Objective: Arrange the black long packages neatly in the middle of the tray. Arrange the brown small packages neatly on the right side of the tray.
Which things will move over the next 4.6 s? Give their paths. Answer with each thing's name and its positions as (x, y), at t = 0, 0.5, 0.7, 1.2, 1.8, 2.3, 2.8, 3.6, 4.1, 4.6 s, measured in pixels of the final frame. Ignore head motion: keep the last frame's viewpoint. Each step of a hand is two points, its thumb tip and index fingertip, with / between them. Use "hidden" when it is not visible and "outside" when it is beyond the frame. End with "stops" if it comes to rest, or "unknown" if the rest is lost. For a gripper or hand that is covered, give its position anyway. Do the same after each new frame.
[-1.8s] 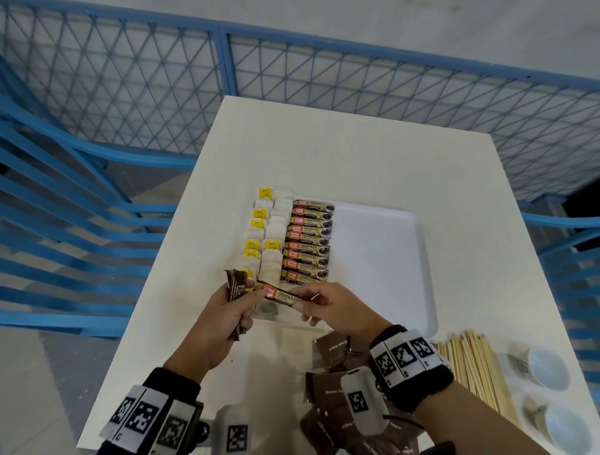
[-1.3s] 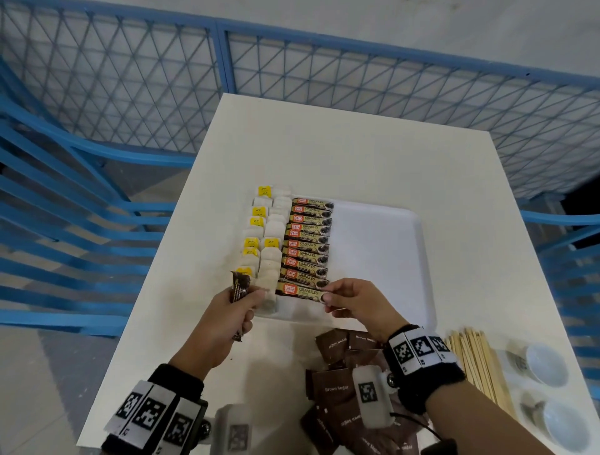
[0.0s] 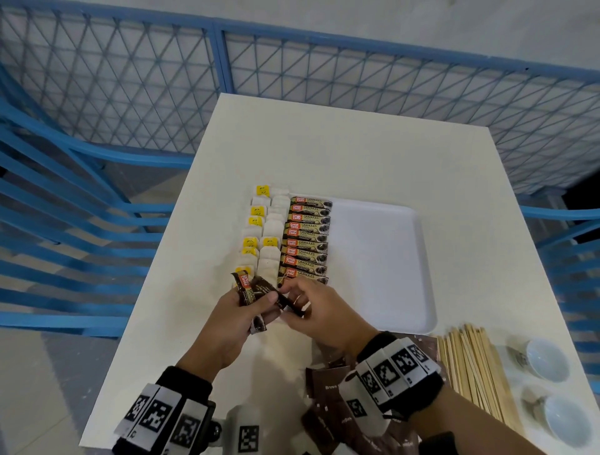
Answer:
black long coffee sachet: (278, 296) (285, 293) (299, 297) (316, 315) (286, 301) (299, 297) stops
black long coffee sachet: (248, 298) (240, 286) (251, 295) (263, 293) (243, 294) (242, 312) (255, 305) (297, 310) (305, 315) (313, 325)
loose pile of brown sugar packets: (347, 399) (347, 399) (347, 399) (347, 399) (347, 399) (347, 399) (347, 399) (347, 399) (347, 399) (368, 400)
left hand: (274, 295)/(275, 283) (263, 285)/(265, 288) (274, 303)/(272, 306) (287, 292)/(290, 287) (271, 292)/(260, 302) (252, 287)/(261, 295) (249, 284)/(264, 280) (271, 324)/(277, 321) (296, 327)/(301, 326) (357, 369)/(350, 341)
right hand: (280, 312)/(279, 290) (310, 297)/(305, 288) (317, 289)/(315, 274) (301, 322)/(309, 310) (315, 310)/(314, 305) (324, 294)/(320, 293) (311, 285)/(320, 269) (304, 311)/(303, 299) (318, 308)/(312, 301) (374, 380)/(369, 344)

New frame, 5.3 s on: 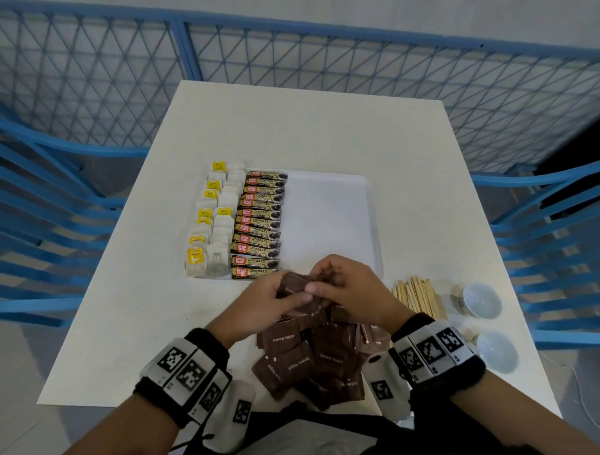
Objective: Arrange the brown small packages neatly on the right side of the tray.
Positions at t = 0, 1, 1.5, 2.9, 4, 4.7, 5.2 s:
loose pile of brown sugar packets: (317, 347) (320, 353) (308, 349) (319, 338) stops
fanned stack of brown sugar packets: (294, 286) (272, 282) (250, 302) (218, 314) (223, 300) (209, 284) (237, 276)
left hand: (310, 296)/(310, 286) (275, 288)/(291, 281) (255, 301)/(264, 287) (227, 312)/(230, 293) (232, 283)/(235, 273) (211, 262)/(219, 259) (259, 276)/(266, 265)
right hand: (306, 287)/(311, 278) (308, 290)/(302, 284) (299, 309)/(304, 293) (277, 360)/(272, 319) (257, 289)/(248, 268) (245, 296)/(255, 276) (240, 294)/(259, 282)

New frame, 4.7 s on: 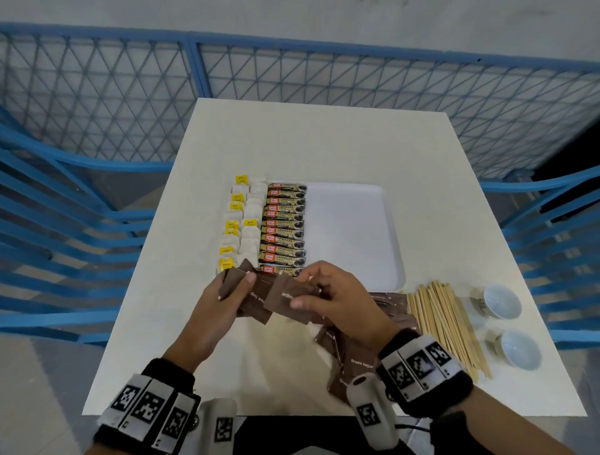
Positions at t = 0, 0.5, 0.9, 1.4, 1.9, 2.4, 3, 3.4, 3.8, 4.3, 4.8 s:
loose pile of brown sugar packets: (358, 342) (358, 342) (366, 342) (360, 345) (344, 333) stops
fanned stack of brown sugar packets: (249, 293) (280, 284) (287, 287) (301, 288) (338, 266) (277, 228) (289, 232) (286, 216) (257, 218) (260, 218) (270, 197)
brown sugar packet: hidden hidden hidden hidden hidden hidden (326, 217) (315, 195) (323, 181) (318, 179) (317, 155)
left hand: (251, 271)/(257, 268) (304, 283)/(306, 272) (303, 280)/(307, 272) (314, 281)/(320, 275) (347, 252)/(352, 249) (295, 221)/(298, 212) (307, 238)/(308, 218) (303, 212)/(297, 202) (269, 212)/(266, 202) (270, 213)/(267, 200) (290, 192)/(288, 192)
right hand: (290, 303)/(298, 283) (283, 301)/(299, 289) (376, 325)/(366, 294) (380, 287)/(372, 285) (350, 270)/(348, 261) (321, 238)/(319, 234) (314, 221)/(322, 203) (319, 214)/(319, 213) (329, 189)/(329, 187) (326, 186)/(334, 181) (288, 205)/(296, 212)

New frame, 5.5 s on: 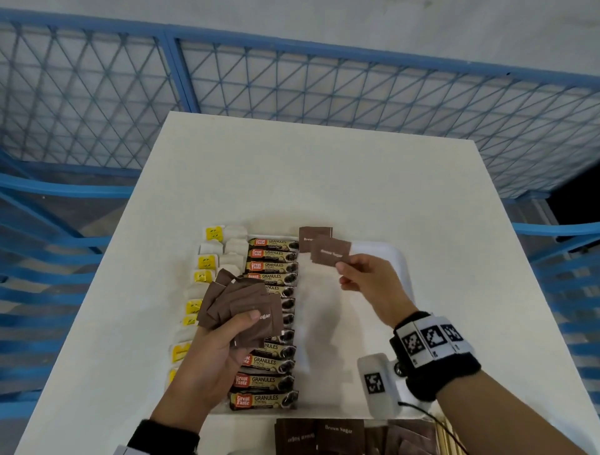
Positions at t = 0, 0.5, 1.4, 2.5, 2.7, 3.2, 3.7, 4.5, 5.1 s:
fanned stack of brown sugar packets: (240, 308) (241, 304) (252, 299) (237, 304) (237, 303) (247, 299) (240, 303) (249, 301) (258, 301)
brown sugar packet: (331, 250) (346, 241) (349, 235) stops
brown sugar packet: (258, 317) (264, 308) (283, 302) (313, 246) stops
brown sugar packet: hidden hidden hidden hidden hidden (270, 296) (301, 279) (347, 247) (349, 249)
left hand: (261, 329)/(256, 281) (260, 319)/(255, 282) (284, 312)/(280, 286) (257, 302)/(255, 283) (257, 302)/(256, 283) (275, 304)/(273, 284) (265, 300)/(264, 286) (264, 299)/(268, 282) (283, 304)/(288, 293)
right hand: (337, 266)/(337, 267) (354, 249)/(356, 251) (292, 288)/(291, 291) (320, 248)/(327, 245) (319, 247)/(330, 245) (287, 272)/(287, 279) (307, 282)/(307, 278) (349, 247)/(362, 236) (285, 314)/(291, 304)

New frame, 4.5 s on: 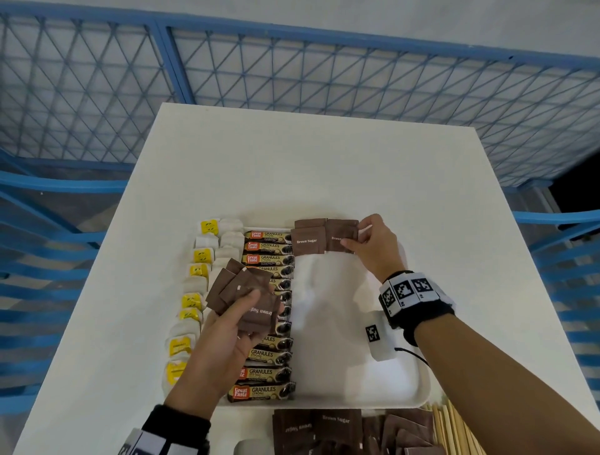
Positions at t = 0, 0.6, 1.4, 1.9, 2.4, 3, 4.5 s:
fanned stack of brown sugar packets: (244, 295) (252, 294) (244, 290) (236, 288) (245, 292) (244, 287) (244, 282)
brown sugar packet: hidden (278, 301) (290, 296) (303, 285) (308, 248) (305, 250) (307, 252)
brown sugar packet: hidden hidden hidden hidden hidden (259, 289) (345, 248)
brown sugar packet: hidden hidden hidden hidden hidden (221, 287) (236, 283)
left hand: (259, 292)/(264, 275) (278, 297)/(283, 286) (273, 290)/(271, 280) (271, 298)/(266, 283) (261, 295)/(266, 280) (273, 292)/(264, 271) (260, 291)/(270, 275)
right hand: (346, 239)/(359, 227) (280, 307)/(286, 297) (300, 303)/(297, 299) (314, 285)/(315, 277) (317, 246)/(322, 239) (306, 236)/(312, 238) (353, 254)/(354, 250)

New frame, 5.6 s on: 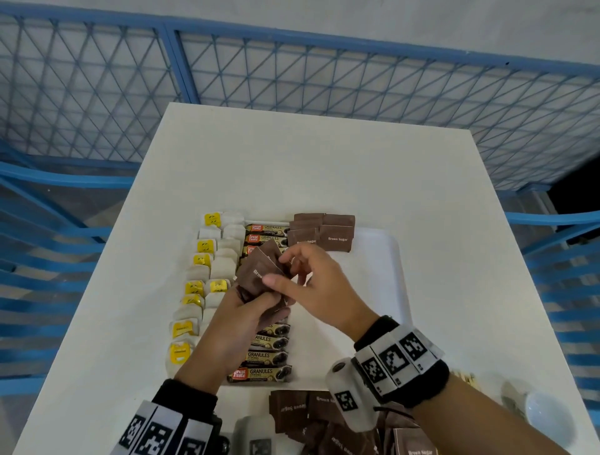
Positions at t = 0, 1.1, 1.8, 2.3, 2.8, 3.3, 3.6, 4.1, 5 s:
fanned stack of brown sugar packets: (262, 279) (243, 276) (231, 277) (234, 276) (249, 282) (249, 291) (255, 291) (265, 290) (246, 296)
brown sugar packet: (260, 273) (284, 270) (304, 248) stops
brown sugar packet: hidden (240, 257) (232, 261) (237, 260) (262, 261) (335, 249) (339, 248) (336, 247) (328, 238)
brown sugar packet: hidden hidden hidden hidden hidden (253, 288) (260, 287) (279, 284) (307, 254)
left hand: (278, 290)/(288, 274) (252, 271)/(255, 263) (238, 272)/(247, 264) (243, 270)/(252, 264) (259, 274)/(264, 264) (257, 282)/(269, 272) (263, 286)/(272, 271) (278, 291)/(282, 275) (255, 290)/(258, 275)
right hand: (265, 277)/(279, 264) (286, 283)/(284, 269) (310, 255)/(318, 251) (309, 248)/(325, 236) (272, 267)/(275, 269) (346, 243)/(337, 237) (346, 239)/(346, 237) (340, 232)/(349, 221) (314, 256)/(320, 251)

